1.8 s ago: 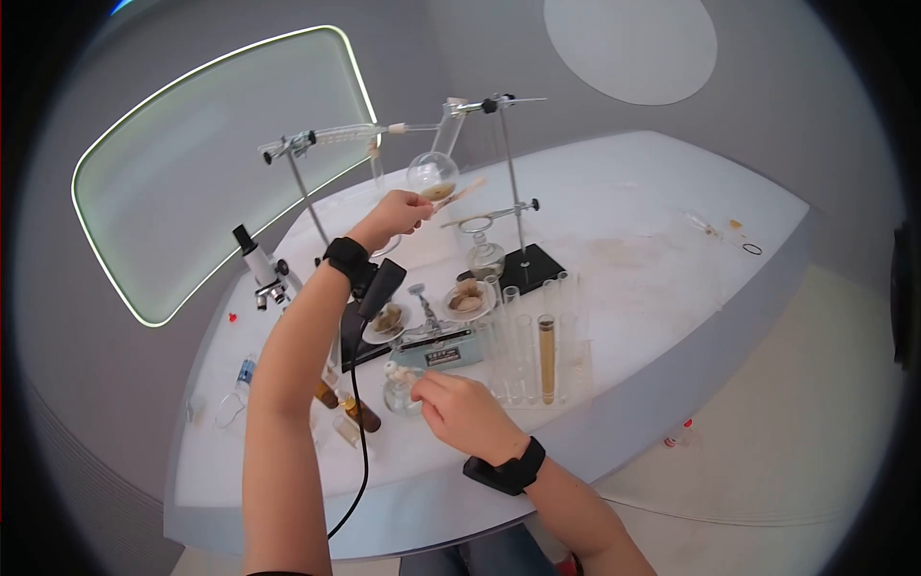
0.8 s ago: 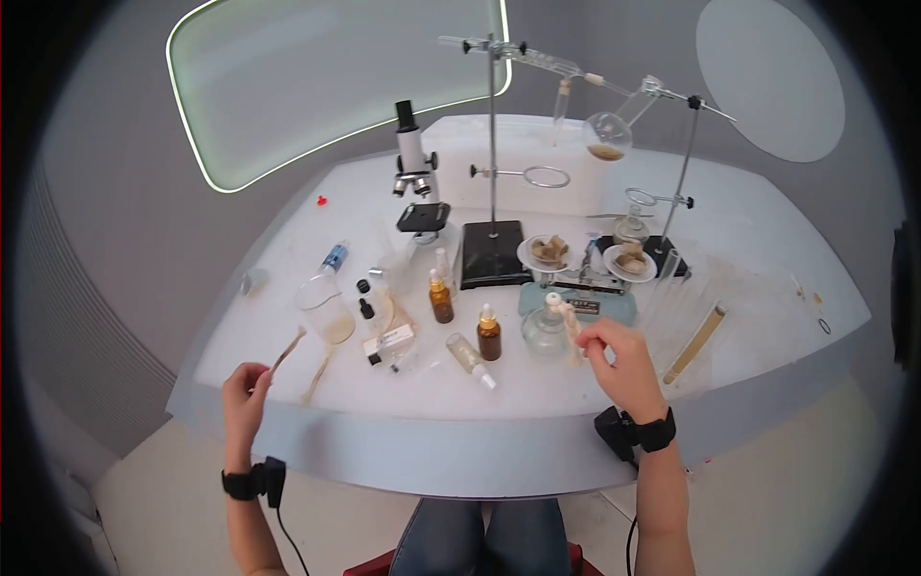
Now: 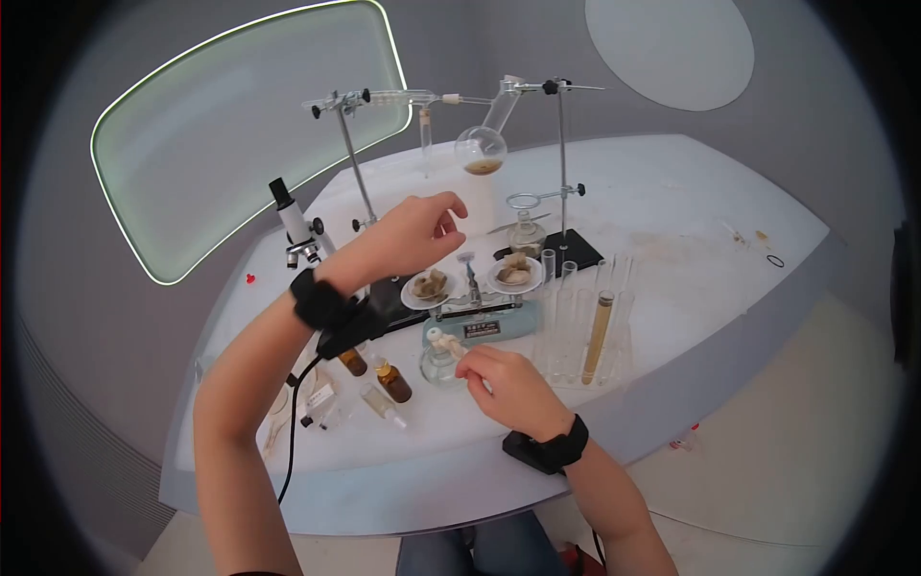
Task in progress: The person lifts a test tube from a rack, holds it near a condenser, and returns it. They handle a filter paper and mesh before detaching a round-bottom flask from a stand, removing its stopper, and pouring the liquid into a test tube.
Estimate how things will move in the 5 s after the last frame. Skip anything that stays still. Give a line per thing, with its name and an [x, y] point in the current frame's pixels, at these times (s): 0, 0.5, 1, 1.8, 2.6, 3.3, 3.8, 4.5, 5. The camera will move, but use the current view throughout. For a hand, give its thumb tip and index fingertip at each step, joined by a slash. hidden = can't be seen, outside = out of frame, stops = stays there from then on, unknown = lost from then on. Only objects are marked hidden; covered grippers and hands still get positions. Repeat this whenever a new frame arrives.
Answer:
wire gauze with round tan center: [520, 223] [526, 220] [521, 217] [383, 154] [425, 378] [467, 397] [433, 425] [444, 436] [436, 442]
clear dropper bottle with white cap: [381, 405] [381, 405] [381, 405] [381, 405] [381, 405] [345, 398] [323, 353] [331, 322] [324, 330]
left hand: [455, 240]/[457, 225] [483, 232]/[494, 236] [487, 235]/[489, 223] [321, 188]/[331, 158] [325, 401]/[334, 389] [335, 393]/[342, 376] [309, 331]/[305, 322] [316, 298]/[313, 291] [310, 312]/[305, 292]
right hand: [473, 375]/[467, 373] [464, 401]/[460, 396] [468, 401]/[463, 394] [468, 382]/[458, 364] [457, 382]/[449, 372] [515, 404]/[490, 393] [482, 427]/[462, 423] [492, 443]/[477, 437] [476, 478]/[456, 468]

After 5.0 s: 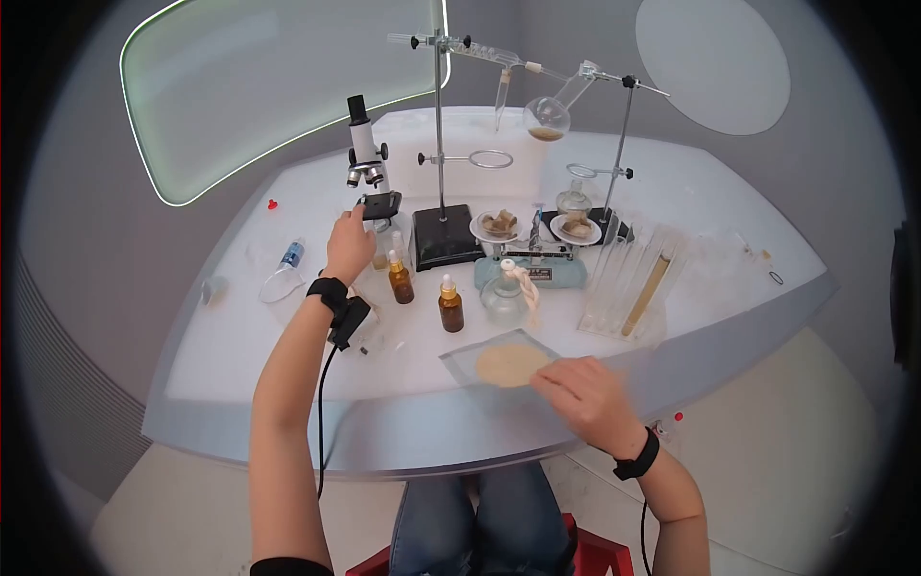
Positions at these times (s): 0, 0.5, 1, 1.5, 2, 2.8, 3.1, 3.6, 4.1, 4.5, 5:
wire gauze with round tan center: [509, 364] [485, 389] [493, 368] [500, 353] [543, 318] [557, 329] [521, 317] [467, 299] [441, 302] [446, 302] [442, 311]
amber dropper bottle with gold collar: [450, 308] [450, 308] [450, 308] [450, 308] [450, 308] [390, 301] [378, 294] stops
left hand: [367, 231]/[365, 210] [405, 361]/[411, 346] [312, 322]/[306, 311] [354, 337]/[351, 312] [412, 307]/[407, 280] [397, 307]/[384, 285] [385, 300]/[368, 280] [416, 305]/[432, 298] [394, 309]/[402, 302] [400, 316]/[406, 309] [426, 328]/[425, 318]
right hand: [556, 396]/[543, 384] [522, 423]/[505, 412] [543, 383]/[524, 366] [560, 364]/[545, 346] [578, 322]/[574, 309] [586, 342]/[588, 329] unknown

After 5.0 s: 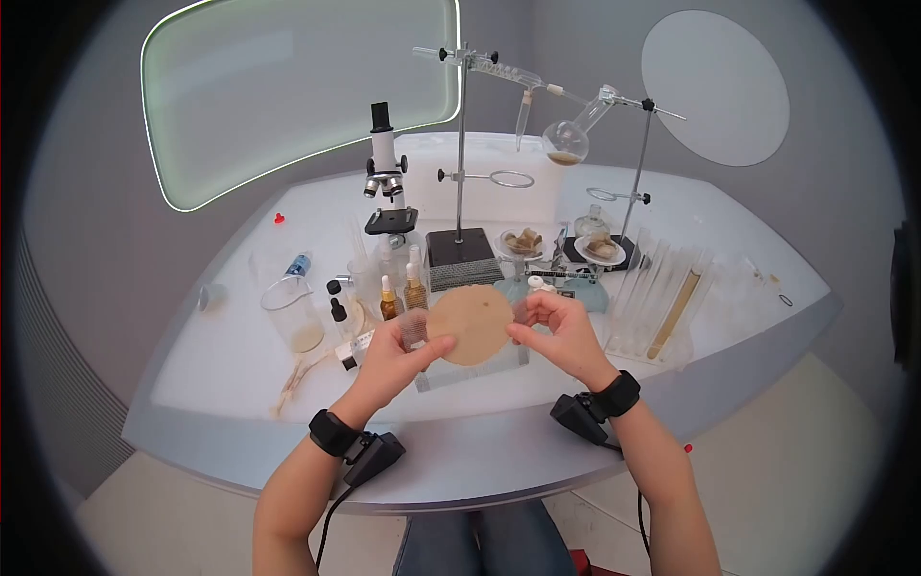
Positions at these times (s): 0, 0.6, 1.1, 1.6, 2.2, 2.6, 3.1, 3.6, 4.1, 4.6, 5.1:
wire gauze with round tan center: [469, 324] [474, 339] [472, 352] [484, 382] [485, 379] [486, 365] [483, 353] [483, 333] [485, 335] [488, 338] [481, 346]
left hand: [451, 341]/[448, 332] [456, 349]/[455, 336] [450, 339]/[450, 329] [460, 351]/[461, 349] [454, 345]/[459, 342] [458, 343]/[459, 342] [449, 339]/[450, 339] [457, 346]/[452, 338] [461, 351]/[463, 338] stops
right hand: [512, 330]/[512, 317] [504, 344]/[510, 339] [504, 354]/[508, 350] [509, 352]/[508, 351] [514, 335]/[514, 340] [519, 323]/[516, 329] [515, 327]/[513, 329] [507, 331]/[501, 320] [511, 343]/[496, 327] [515, 347]/[492, 328] [503, 358]/[487, 337]

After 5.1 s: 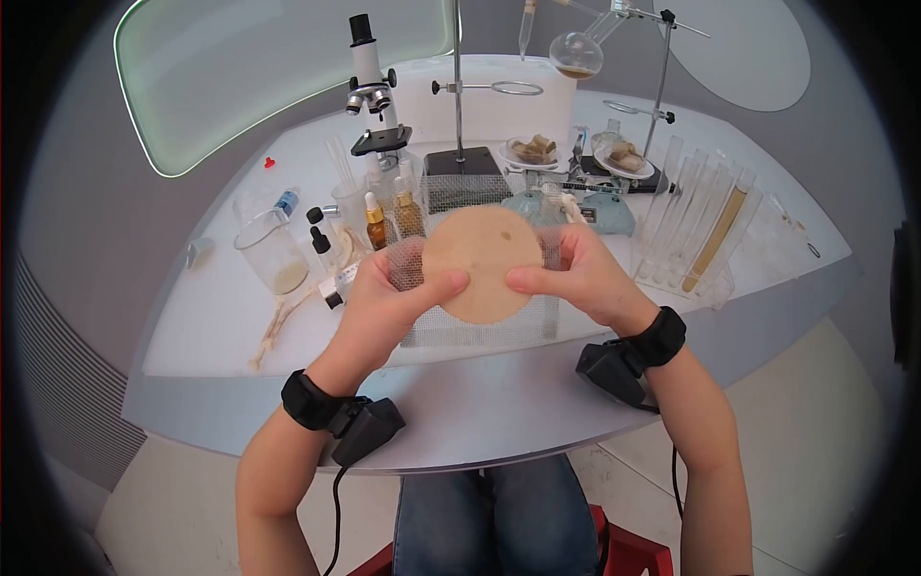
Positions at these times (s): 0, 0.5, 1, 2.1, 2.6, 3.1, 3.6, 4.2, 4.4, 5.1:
wire gauze with round tan center: [482, 264] [472, 251] [467, 243] [473, 246] [485, 261] [482, 249] [497, 221] [476, 211] [477, 211] [470, 197]
left hand: [463, 273]/[463, 251] [453, 269]/[447, 251] [444, 258]/[445, 231] [431, 245]/[441, 235] [448, 266]/[446, 250] [445, 263]/[449, 239] [398, 216]/[431, 211] [397, 227]/[404, 219] [396, 225]/[403, 218] [374, 216]/[391, 213]
right hand: [512, 278]/[491, 254] [511, 249]/[506, 224] [526, 245]/[526, 255] [538, 226]/[516, 200] [532, 250]/[517, 252] [534, 248]/[513, 244] [540, 215]/[528, 220] [549, 203]/[541, 197] [544, 212]/[537, 207] [565, 190]/[534, 199]

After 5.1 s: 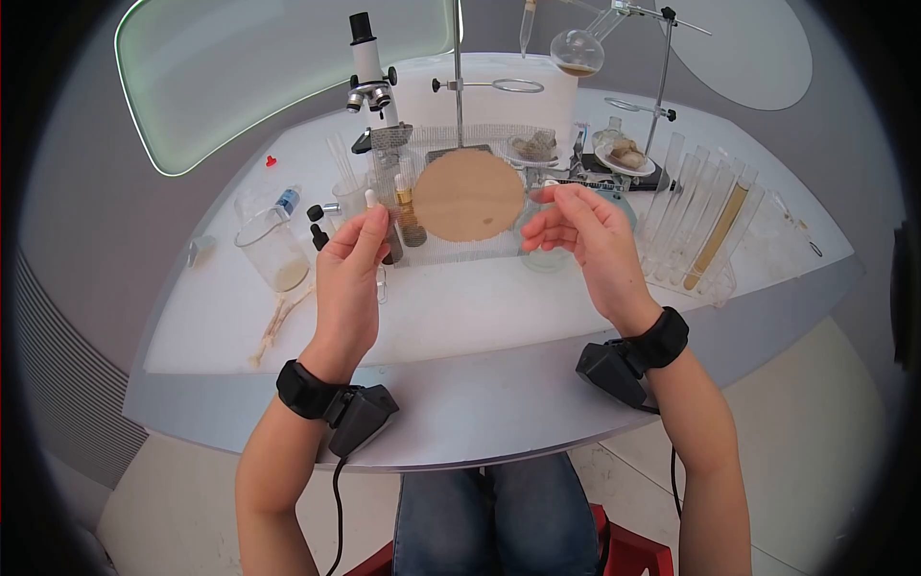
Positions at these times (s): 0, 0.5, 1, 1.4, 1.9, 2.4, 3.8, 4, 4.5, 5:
wire gauze with round tan center: [469, 194] [469, 198] [469, 197] [482, 232] [476, 227] [483, 218] [484, 228] stops
left hand: [373, 214]/[391, 211] [375, 213]/[393, 214] [374, 211]/[393, 208] [394, 216]/[409, 202] [406, 234]/[395, 194] [415, 237]/[413, 215] [419, 235]/[422, 224] [418, 235]/[421, 226] [422, 235]/[415, 223] [423, 237]/[425, 226]
right hand: [564, 187]/[534, 196] [567, 188]/[535, 199] [581, 179]/[539, 192] [564, 194]/[540, 186] [539, 218]/[534, 175] [544, 210]/[542, 183] [543, 212]/[541, 202] stops

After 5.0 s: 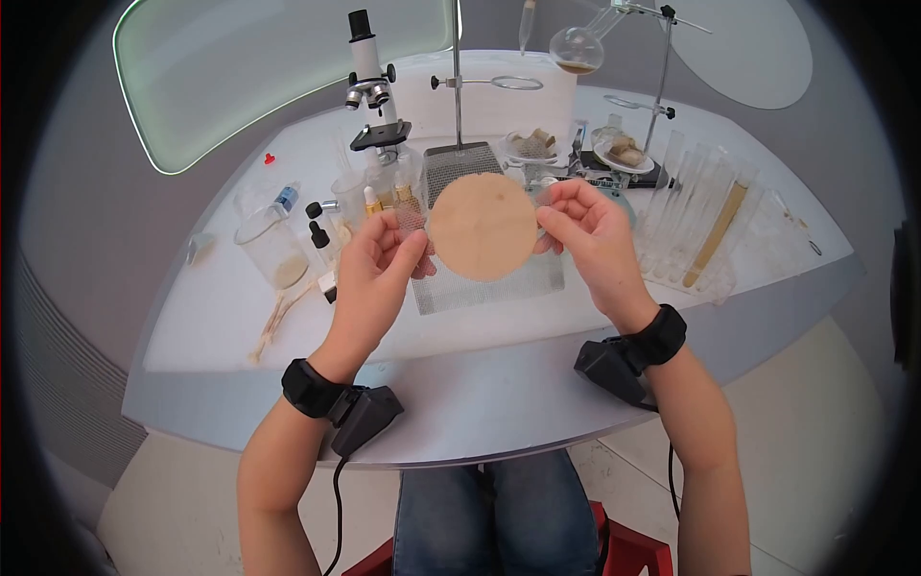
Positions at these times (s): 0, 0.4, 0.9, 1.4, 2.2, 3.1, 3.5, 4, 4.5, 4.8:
wire gauze with round tan center: [482, 226] [474, 211] [475, 213] [478, 77] [534, 76] [179, 308] [176, 351] [152, 319] stops
left hand: [422, 233]/[423, 223] [410, 228]/[410, 217] [410, 230]/[411, 223] [405, 84]/[411, 83] [485, 76]/[488, 80] [149, 315]/[159, 313] [162, 315]/[148, 304] [222, 326]/[201, 286] [257, 405]/[241, 375] [267, 405]/[245, 376]
right hand: [544, 209]/[542, 201] [534, 216]/[537, 211] [529, 226]/[536, 221] [533, 213]/[518, 226] [513, 241]/[507, 249] [517, 240]/[512, 244] [515, 241]/[510, 248] [514, 239]/[509, 246] [517, 240]/[502, 237] [517, 239]/[502, 237]

